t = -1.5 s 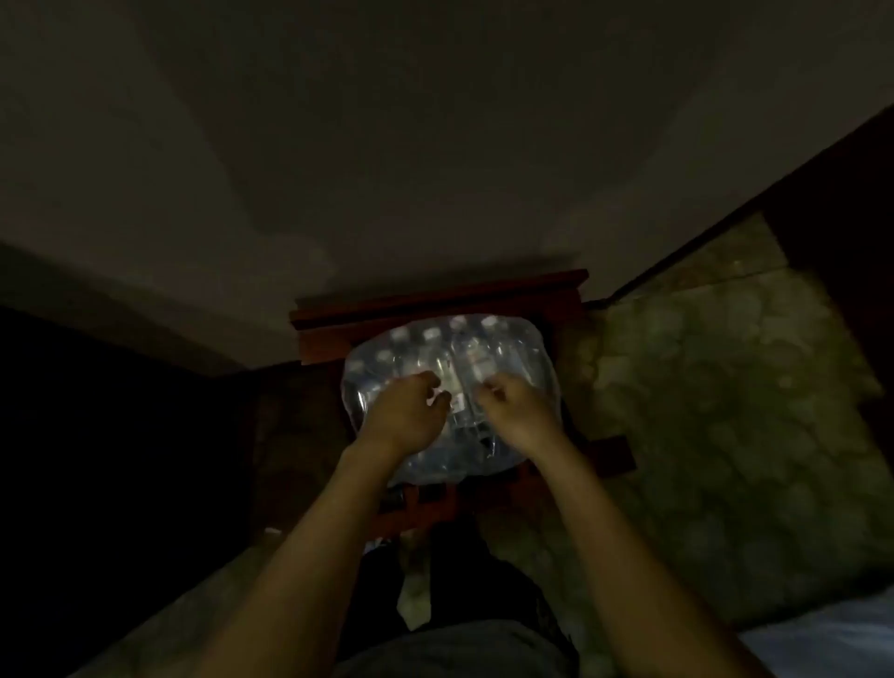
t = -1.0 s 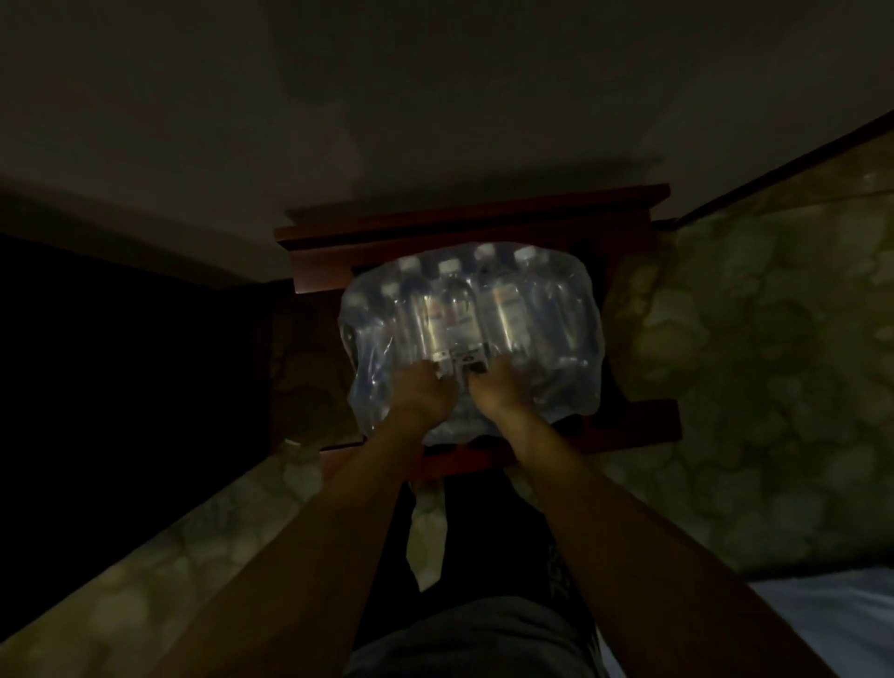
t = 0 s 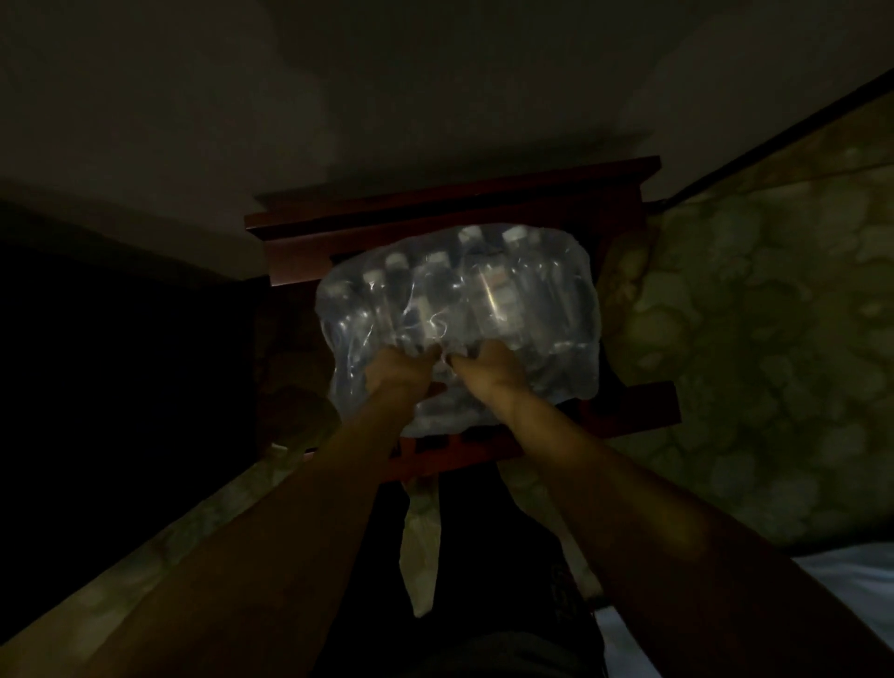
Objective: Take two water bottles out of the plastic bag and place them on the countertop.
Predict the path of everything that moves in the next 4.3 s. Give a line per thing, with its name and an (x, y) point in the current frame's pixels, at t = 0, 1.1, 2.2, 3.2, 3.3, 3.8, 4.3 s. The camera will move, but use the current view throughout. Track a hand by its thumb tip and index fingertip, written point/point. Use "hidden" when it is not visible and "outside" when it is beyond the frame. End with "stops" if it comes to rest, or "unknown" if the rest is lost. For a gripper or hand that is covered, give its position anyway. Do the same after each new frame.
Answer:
right hand: (447, 348)/(454, 362) (472, 376)/(512, 386) unknown

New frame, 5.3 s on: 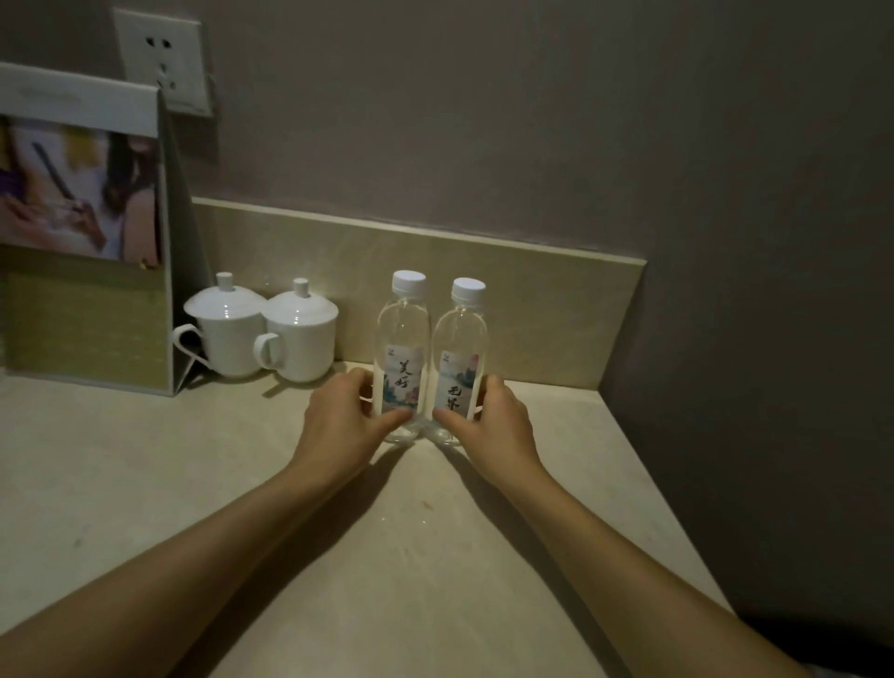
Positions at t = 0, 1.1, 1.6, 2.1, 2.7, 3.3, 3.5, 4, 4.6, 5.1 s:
clear water bottle with white cap: (402, 358) (376, 320) (370, 312) (367, 309) (362, 308) (360, 308) (363, 309) (450, 333) hidden hidden
clear water bottle with white cap: (457, 363) (424, 324) (414, 316) (410, 314) (406, 313) (407, 314) (409, 317) (491, 338) hidden hidden
left hand: (409, 407)/(390, 379) (380, 364)/(354, 373) (373, 355)/(354, 365) (370, 354)/(353, 367) (367, 355)/(352, 370) (366, 357)/(349, 371) (375, 360)/(354, 374) (634, 378)/(620, 418) outside outside
right hand: (433, 406)/(463, 389) (406, 365)/(433, 354) (400, 355)/(428, 343) (397, 354)/(425, 342) (391, 352)/(419, 340) (393, 352)/(420, 348) (395, 358)/(427, 350) (681, 377)/(676, 360) outside outside

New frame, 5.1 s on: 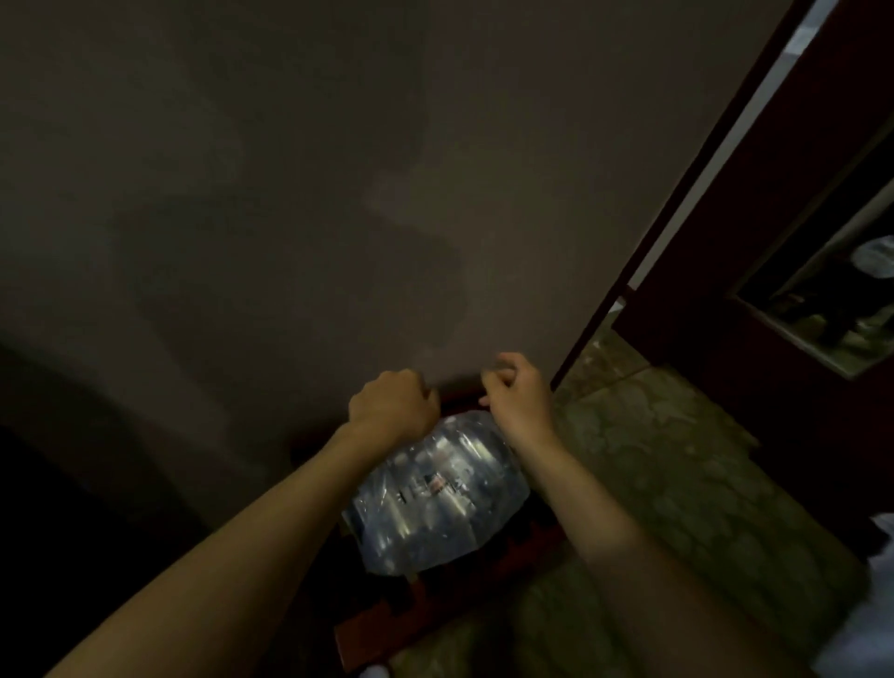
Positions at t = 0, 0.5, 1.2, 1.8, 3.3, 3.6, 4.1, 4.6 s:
clear water bottle with white cap: hidden hidden hidden hidden hidden (448, 490) (458, 485) (426, 382)
clear water bottle with white cap: hidden hidden hidden hidden (482, 477) (488, 479) (486, 471) (472, 397)
left hand: (436, 386)/(421, 398) (438, 456)/(433, 474) (432, 505)/(430, 507) (429, 513)/(427, 525) (450, 495)/(444, 506) (441, 472)/(454, 480) (467, 474)/(471, 492) (442, 414)/(453, 414)
right hand: (483, 369)/(489, 355) (459, 456)/(468, 467) (438, 500)/(465, 469) (443, 488)/(471, 476) (482, 476)/(493, 480) (477, 473)/(494, 481) (474, 456)/(497, 475) (485, 401)/(479, 420)

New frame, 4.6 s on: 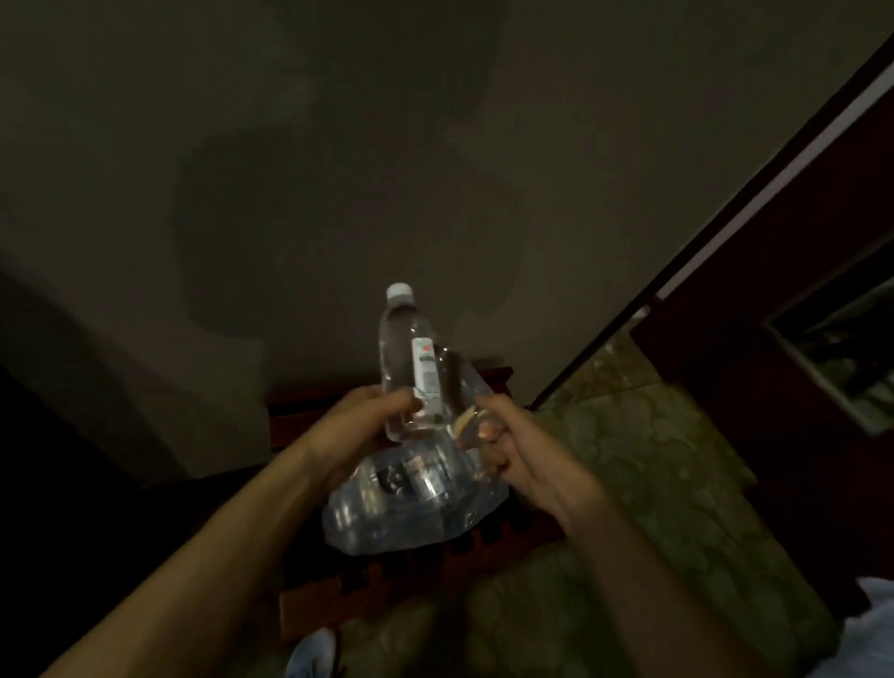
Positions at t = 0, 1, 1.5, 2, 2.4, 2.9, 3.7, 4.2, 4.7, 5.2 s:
clear water bottle with white cap: (460, 390) hidden hidden hidden hidden hidden hidden hidden hidden outside

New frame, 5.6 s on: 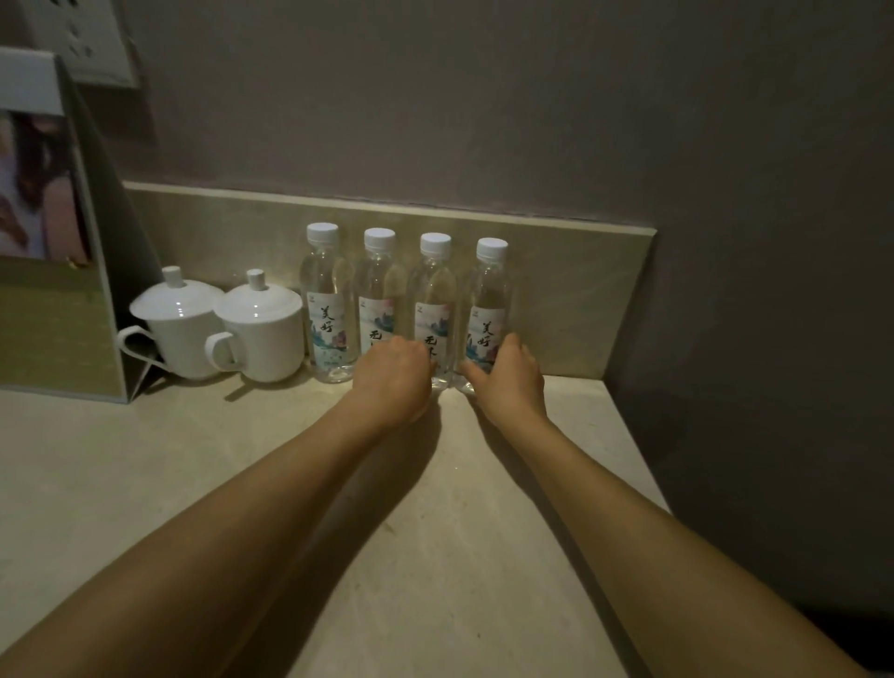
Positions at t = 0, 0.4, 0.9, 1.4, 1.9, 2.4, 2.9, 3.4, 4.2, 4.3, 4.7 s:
left hand: (426, 367)/(412, 373) (426, 366)/(415, 377) (436, 369)/(416, 379) (536, 385)/(498, 403) outside/(855, 529) outside outside outside outside outside outside
right hand: (462, 359)/(493, 347) (460, 358)/(492, 344) (466, 363)/(503, 354) (560, 381)/(592, 360) outside outside outside outside outside outside outside

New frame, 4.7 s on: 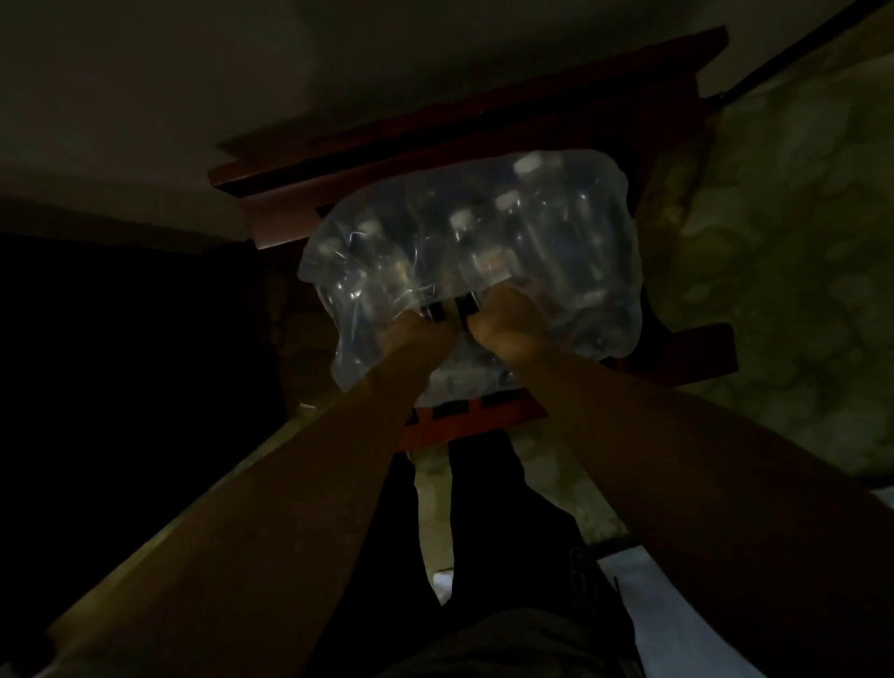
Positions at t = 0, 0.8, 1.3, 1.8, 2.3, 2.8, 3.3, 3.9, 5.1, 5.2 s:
clear water bottle with white cap: hidden hidden hidden (443, 381) (381, 498) hidden hidden hidden hidden hidden
clear water bottle with white cap: hidden hidden hidden (519, 373) (525, 418) hidden hidden hidden hidden hidden
left hand: (451, 315)/(441, 322) (453, 311)/(452, 332) (455, 318)/(455, 324) (468, 340)/(474, 383) (412, 438)/(411, 530) unknown
right hand: (475, 312)/(484, 306) (460, 305)/(462, 334) (460, 311)/(474, 335) (484, 352)/(503, 374) (434, 375)/(520, 374) unknown

